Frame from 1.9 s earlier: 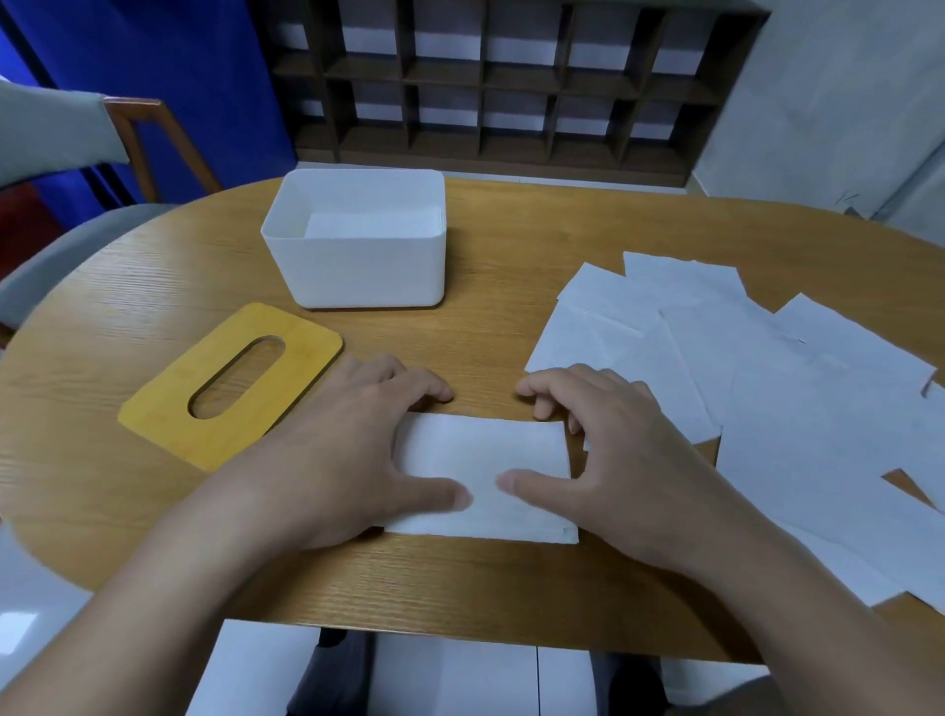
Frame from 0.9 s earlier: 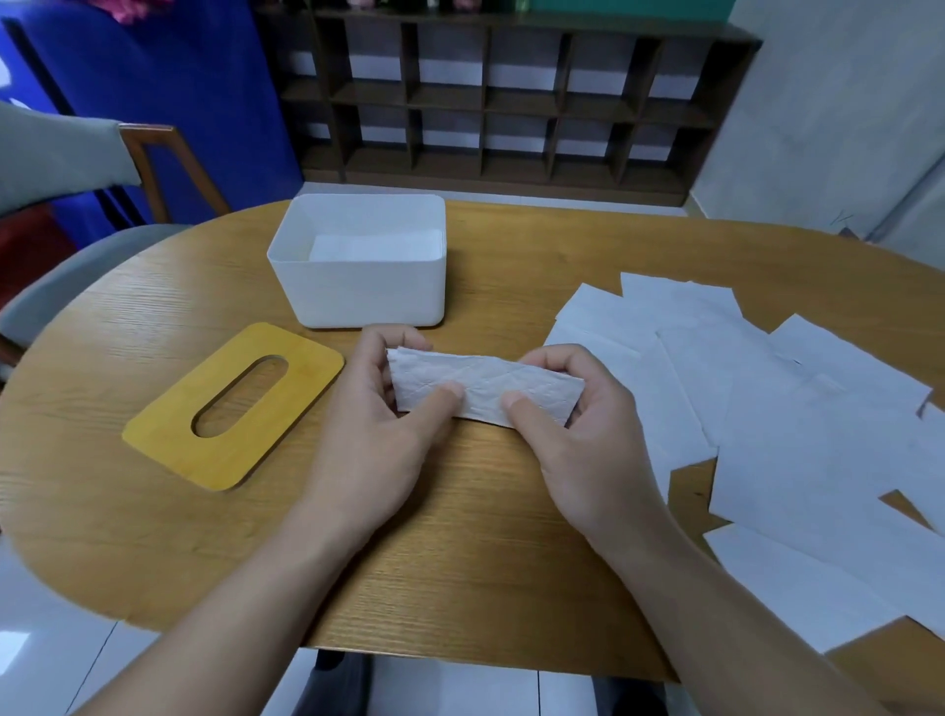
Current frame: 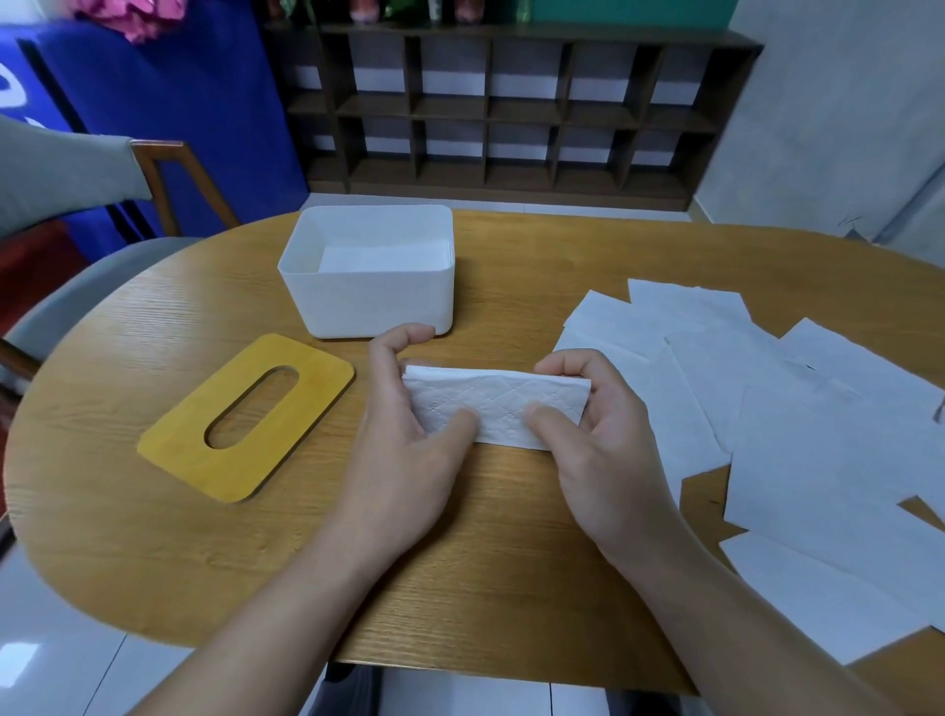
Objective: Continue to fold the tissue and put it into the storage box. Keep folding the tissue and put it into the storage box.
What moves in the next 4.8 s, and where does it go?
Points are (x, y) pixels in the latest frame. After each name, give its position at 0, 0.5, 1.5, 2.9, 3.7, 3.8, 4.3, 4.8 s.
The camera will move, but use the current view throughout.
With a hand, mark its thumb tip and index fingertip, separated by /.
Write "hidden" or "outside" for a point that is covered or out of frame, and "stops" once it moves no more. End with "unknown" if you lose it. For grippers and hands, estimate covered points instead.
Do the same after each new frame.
folded white tissue stack: (495, 406) (492, 394) (431, 269) (385, 256) stops
pile of loose white tissues: (771, 413) (771, 413) (771, 413) (771, 413) (745, 403) (716, 393) (618, 366) (642, 349)
white tissue: hidden hidden hidden hidden (758, 468) (732, 459) (640, 445) (666, 436)
white tissue: (817, 593) (817, 593) hidden hidden (802, 593) (778, 580) (680, 552) (700, 524)
white tissue: hidden hidden hidden hidden (909, 550) (880, 537) (761, 482) hidden
white tissue: hidden hidden hidden hidden (631, 460) (612, 455) (536, 451) (536, 435)
white tissue: (574, 370) (574, 370) (574, 370) (574, 370) (574, 370) (554, 346) (449, 372) (476, 369)
left hand: (466, 413)/(432, 338) (454, 391)/(410, 328) (363, 281)/(358, 262) (513, 356)/(528, 342) (593, 417)/(613, 393) (592, 416)/(609, 392) (535, 407)/(556, 388) (597, 450)/(576, 394)
right hand: (536, 407)/(543, 373) (549, 386)/(541, 375) (497, 283)/(503, 272) (529, 335)/(526, 330) (679, 394)/(738, 353) (655, 388)/(716, 346) (558, 379)/(607, 329) (629, 462)/(632, 413)

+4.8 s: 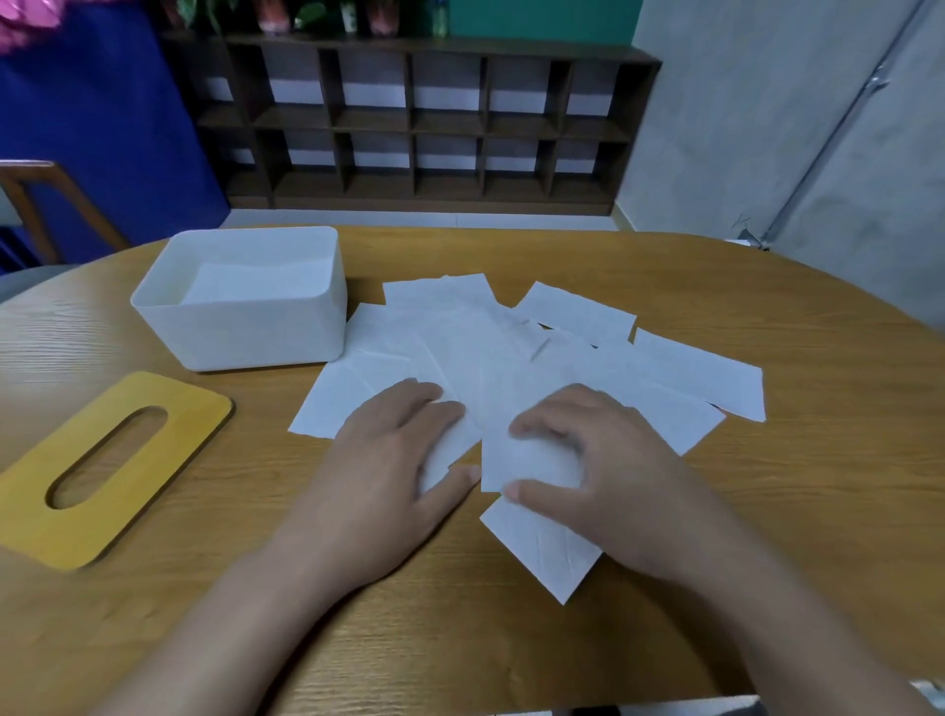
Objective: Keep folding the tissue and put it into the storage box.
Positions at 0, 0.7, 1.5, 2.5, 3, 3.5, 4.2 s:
white tissue: (529, 450) (556, 438) (401, 568) (352, 624) stops
white tissue: (543, 543) (543, 543) hidden (519, 484) (406, 505) (380, 576) (388, 604)
white tissue: hidden hidden (601, 466) (601, 466) (601, 466) (601, 466) (531, 441)
left hand: (476, 468)/(462, 411) (489, 460)/(501, 409) (407, 520)/(395, 519) (487, 474)/(499, 436) (399, 464)/(391, 454) (380, 504)/(353, 513) (444, 493)/(443, 482)
right hand: (503, 478)/(510, 427) (533, 432)/(533, 441) (453, 536)/(456, 489) (507, 432)/(505, 437) (466, 465)/(467, 435) (442, 539)/(453, 493) (517, 454)/(514, 471)

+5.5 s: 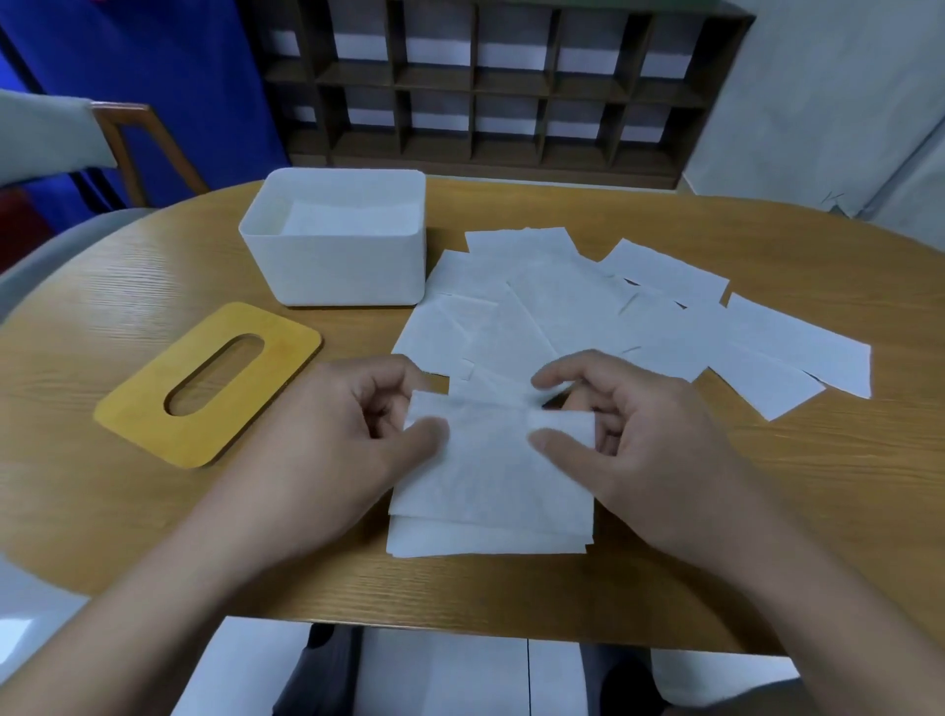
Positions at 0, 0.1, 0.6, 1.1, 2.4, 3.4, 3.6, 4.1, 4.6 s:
white tissue: (487, 543) (487, 543) (487, 543) (499, 492) (520, 412) (479, 303) (438, 221) (330, 191) (350, 214)
white tissue: (487, 534) (487, 534) (487, 534) (498, 493) (521, 411) (470, 292) (415, 195) (297, 167) hidden
white tissue: (495, 465) (490, 477) (492, 492) (497, 496) (516, 415) (483, 309) (447, 230) (334, 194) (350, 214)
left hand: (437, 423)/(417, 438) (435, 440)/(412, 451) (474, 483)/(432, 417) (479, 484)/(445, 460) (488, 428)/(459, 340) (411, 332)/(410, 329) (370, 268)/(372, 246) (317, 215)/(289, 202) (353, 228)/(337, 214)
right hand: (538, 430)/(538, 392) (532, 445)/(532, 407) (533, 461)/(551, 421) (519, 489)/(532, 446) (543, 421)/(560, 386) (551, 348)/(569, 341) (513, 267)/(526, 260) (376, 206)/(391, 203) (396, 214)/(413, 203)

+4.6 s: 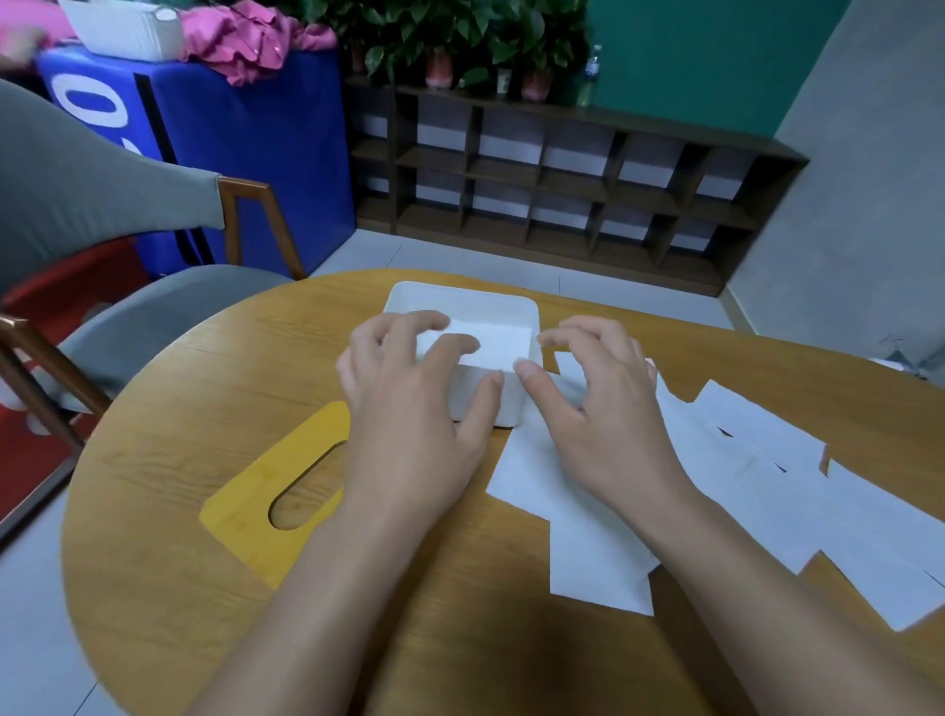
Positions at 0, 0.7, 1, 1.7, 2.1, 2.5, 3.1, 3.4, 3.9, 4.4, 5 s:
white tissue: (598, 565) (598, 565) (595, 554) (661, 542) (637, 651) (636, 673) stops
white tissue: (606, 484) (606, 484) (606, 484) (606, 484) (606, 484) (606, 484) (638, 473) (676, 457) (657, 502) (639, 630) (643, 666)
left hand: (491, 372)/(471, 350) (554, 494)/(574, 500) (536, 495)/(574, 498) (594, 505)/(598, 519) (610, 580)/(602, 582) (607, 603)/(604, 570) (579, 558)/(595, 548) (584, 550)/(594, 520) (586, 520)/(585, 504) (590, 543)/(593, 560) (600, 575)/(589, 571)
right hand: (530, 361)/(539, 345) (614, 558)/(616, 543) (590, 582)/(585, 570) (731, 500)/(709, 513) (663, 600)/(661, 567) (648, 579)/(647, 559) (677, 523)/(670, 531) (733, 502)/(722, 511) (750, 496)/(727, 493) (671, 564)/(673, 515) (642, 578)/(643, 569)

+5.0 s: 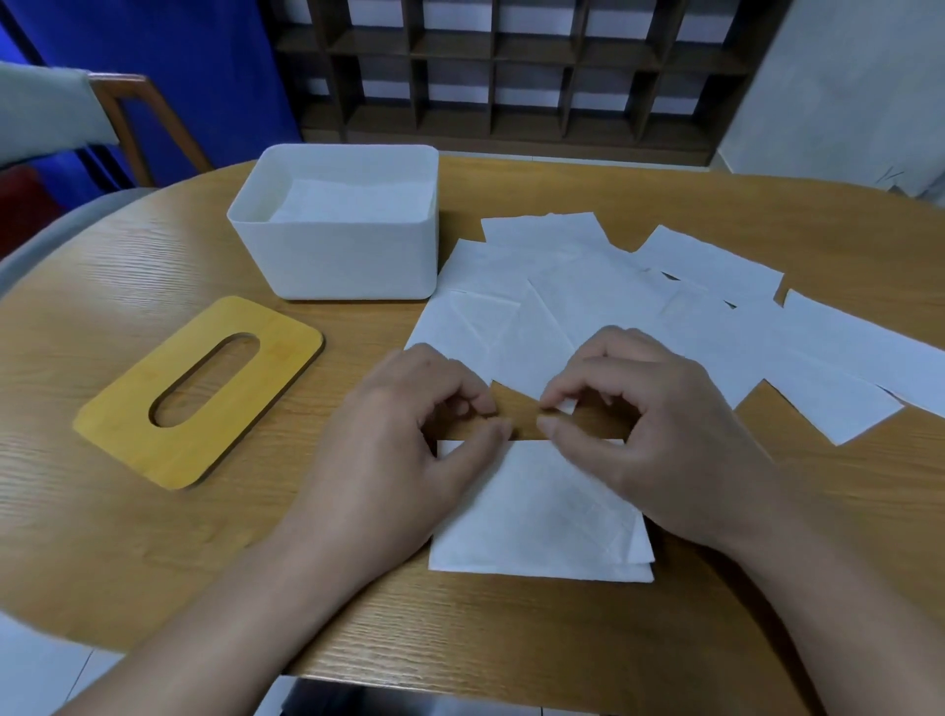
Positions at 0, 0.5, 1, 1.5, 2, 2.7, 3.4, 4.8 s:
white tissue: (539, 524) (539, 524) (539, 524) (539, 524) (539, 524) (556, 521) (525, 370) (477, 410)
white tissue: (539, 505) (542, 510) (542, 510) (542, 510) (542, 510) (552, 515) (518, 372) (477, 410)
white tissue: (539, 347) (538, 352) (503, 373) (528, 400) (539, 476) (549, 510) (513, 374) (481, 408)
left hand: (501, 425)/(487, 423) (488, 413)/(493, 414) (465, 389)/(476, 373) (498, 395)/(490, 377) (485, 425)/(495, 431) (549, 530)/(494, 470) (480, 390)/(459, 367) (443, 413)/(413, 328)
right hand: (554, 426)/(553, 416) (558, 388)/(557, 403) (551, 382)/(533, 382) (569, 369)/(573, 347) (592, 433)/(550, 418) (570, 426)/(549, 435) (559, 376)/(557, 338) (501, 431)/(517, 385)

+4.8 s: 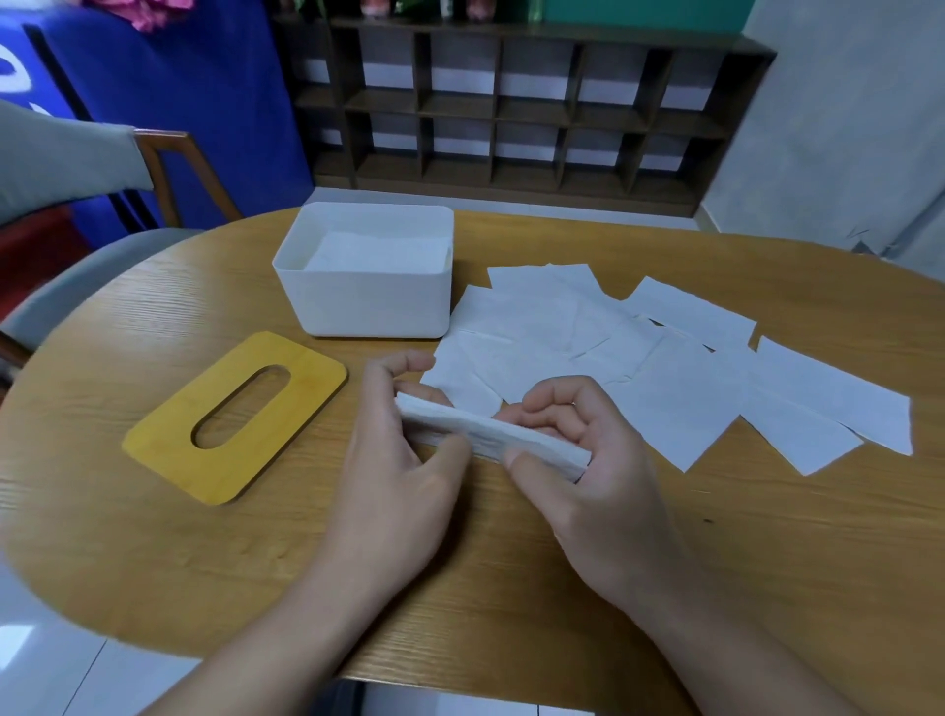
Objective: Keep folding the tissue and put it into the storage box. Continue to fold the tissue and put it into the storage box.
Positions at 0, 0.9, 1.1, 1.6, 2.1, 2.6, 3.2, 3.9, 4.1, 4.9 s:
white tissue: (492, 435) (476, 336) (414, 237) (376, 242) (380, 251) stops
white tissue: (492, 435) (461, 330) (390, 223) (351, 228) hidden hidden hidden hidden hidden hidden
white tissue: (492, 435) (480, 337) (419, 240) (378, 243) (380, 251) stops
white tissue: (517, 369) (517, 369) (517, 369) (517, 369) (517, 369) (549, 396) (536, 392) (531, 496) (525, 505) (525, 505)
white tissue: (461, 381) (461, 381) (461, 381) (461, 381) (461, 381) (461, 381) (461, 381) (461, 381) (471, 381) (535, 418)
left hand: (459, 439)/(437, 365) (400, 347)/(395, 342) (357, 283)/(340, 236) (357, 265)/(326, 250) (420, 306)/(424, 287) (490, 410)/(488, 390) (499, 387)/(510, 381) (510, 455)/(484, 403) (488, 404)/(465, 368) (505, 399)/(514, 380)
right hand: (510, 455)/(525, 415) (529, 364)/(552, 356) (473, 271)/(482, 257) (393, 257)/(425, 260) (455, 307)/(470, 289) (526, 422)/(536, 411) (560, 397)/(546, 394) (549, 451)/(546, 440) (541, 448)/(535, 437) (549, 425)/(566, 341)

